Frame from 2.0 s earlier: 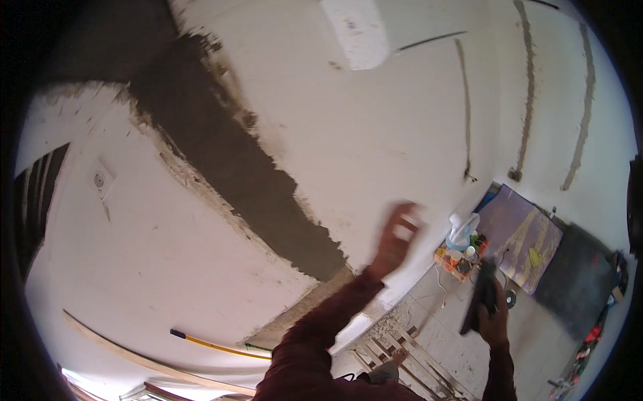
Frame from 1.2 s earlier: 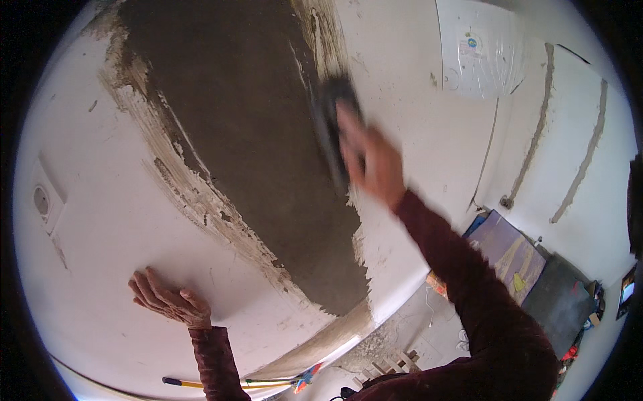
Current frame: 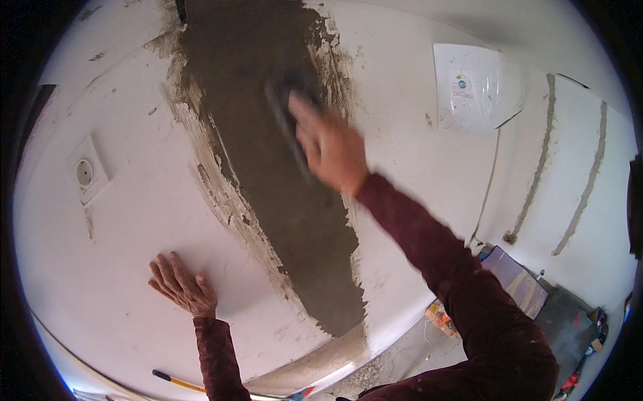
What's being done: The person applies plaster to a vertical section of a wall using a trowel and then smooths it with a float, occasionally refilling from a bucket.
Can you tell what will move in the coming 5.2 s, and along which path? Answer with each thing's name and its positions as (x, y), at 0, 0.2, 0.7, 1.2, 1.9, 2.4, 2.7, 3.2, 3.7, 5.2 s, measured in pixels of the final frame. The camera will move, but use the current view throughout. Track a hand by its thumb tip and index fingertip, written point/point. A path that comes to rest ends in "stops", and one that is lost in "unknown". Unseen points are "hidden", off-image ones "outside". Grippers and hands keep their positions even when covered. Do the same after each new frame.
black plastering float: (296, 122) (311, 113) (314, 78) (318, 54) (260, 68) (224, 65) (220, 43) (246, 35) (212, 66) (247, 35)
right hand: (309, 130)/(300, 102) (317, 118)/(309, 91) (317, 72)/(317, 43) (319, 43)/(336, 15) (260, 45)/(288, 34) (258, 65)/(218, 44) (250, 40)/(210, 36) (271, 37)/(240, 27) (244, 62)/(204, 59) (271, 40)/(240, 28)

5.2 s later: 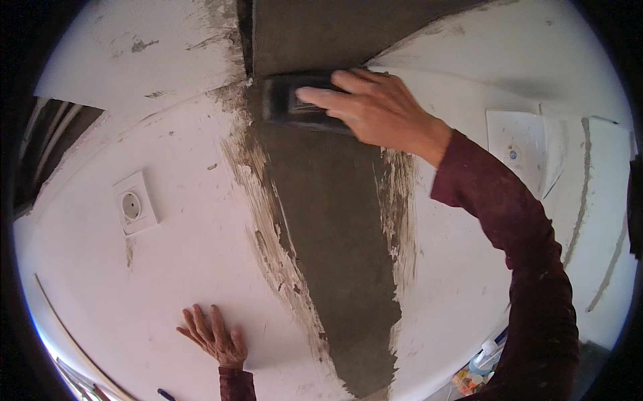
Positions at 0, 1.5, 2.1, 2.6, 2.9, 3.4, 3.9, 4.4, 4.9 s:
black plastering float: (313, 102) (334, 145) (336, 150) (351, 147) (346, 143) (314, 183) (337, 157) (363, 153) (260, 224)
left hand: (234, 328)/(211, 306) (239, 325)/(217, 302) (245, 325)/(218, 303) (246, 327)/(221, 301) stops
right hand: (337, 111)/(307, 93) (369, 151)/(332, 135) (340, 152)/(342, 112) (353, 140)/(360, 106) (345, 137)/(350, 100) (316, 185)/(323, 144) (339, 144)/(351, 114) (364, 138)/(381, 106) (271, 219)/(266, 176)

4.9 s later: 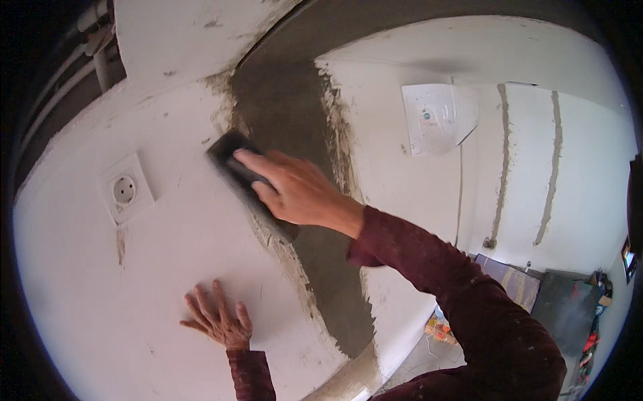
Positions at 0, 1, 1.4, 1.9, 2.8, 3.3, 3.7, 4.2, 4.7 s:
black plastering float: (253, 183) (331, 121) (315, 143) (281, 155) (267, 173) (316, 179) (330, 158) (326, 122) (340, 164)
right hand: (264, 176)/(254, 144) (331, 108)/(335, 86) (317, 145)/(316, 119) (281, 148)/(272, 124) (272, 180)/(257, 159) (312, 170)/(303, 150) (328, 155)/(318, 136) (325, 117)/(319, 98) (338, 153)/(330, 136)

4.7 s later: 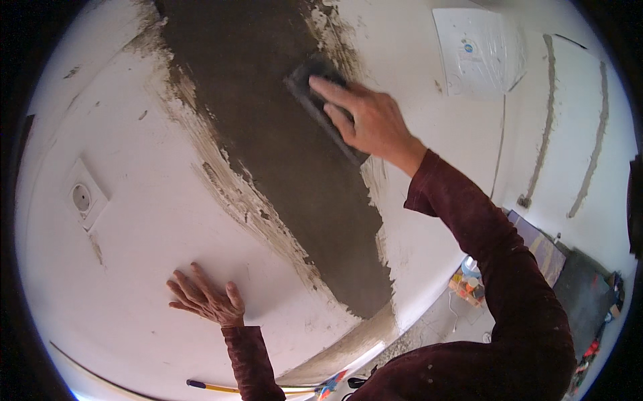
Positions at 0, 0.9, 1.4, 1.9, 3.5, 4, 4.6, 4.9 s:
black plastering float: (330, 110) (307, 116) (298, 86) (279, 115) (270, 88) (460, 339) outside outside
right hand: (325, 96)/(312, 72) (311, 114)/(298, 88) (295, 70)/(286, 40) (279, 108)/(266, 74) (265, 72)/(247, 51) (463, 332)/(466, 321) outside outside

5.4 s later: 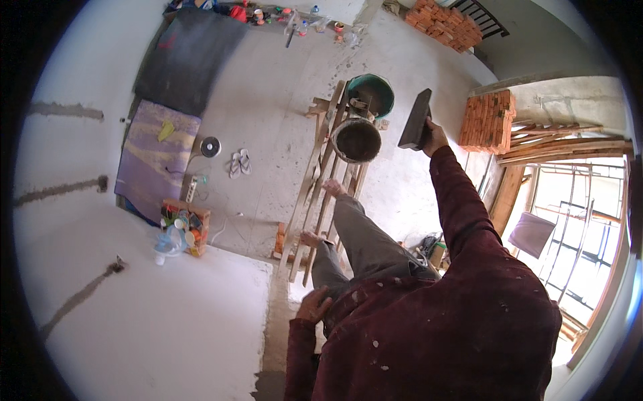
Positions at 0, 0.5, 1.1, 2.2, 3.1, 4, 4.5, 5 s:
black plastering float: (416, 120) (392, 86) (386, 83) (379, 66) (325, 188) (349, 217) (335, 199) (337, 230)
green bucket: (369, 97) (369, 97) (369, 97) (365, 77) (312, 210) (318, 214) stops
left hand: (329, 301)/(325, 289) (351, 298)/(347, 292) (369, 284)/(355, 288) (368, 297)/(363, 287) outside outside outside outside
right hand: (426, 116)/(415, 116) (394, 78)/(390, 85) (385, 75)/(382, 80) (379, 55)/(376, 63) (317, 179)/(317, 185) (340, 210)/(350, 203) (335, 198)/(336, 191) (329, 227)/(321, 220)

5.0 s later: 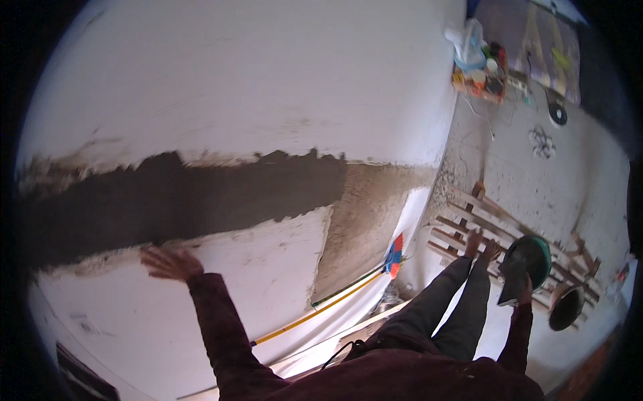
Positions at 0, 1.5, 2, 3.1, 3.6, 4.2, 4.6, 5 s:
black plastering float: (513, 284) (244, 168) (106, 170) (132, 185) (126, 185) (77, 193) (91, 207) (79, 213)
right hand: (520, 276)/(525, 264) (245, 170)/(243, 143) (106, 175)/(84, 169) (141, 183)/(119, 186) (136, 184)/(117, 186) (77, 197)/(65, 190) (93, 203)/(77, 204) (79, 210)/(63, 209)

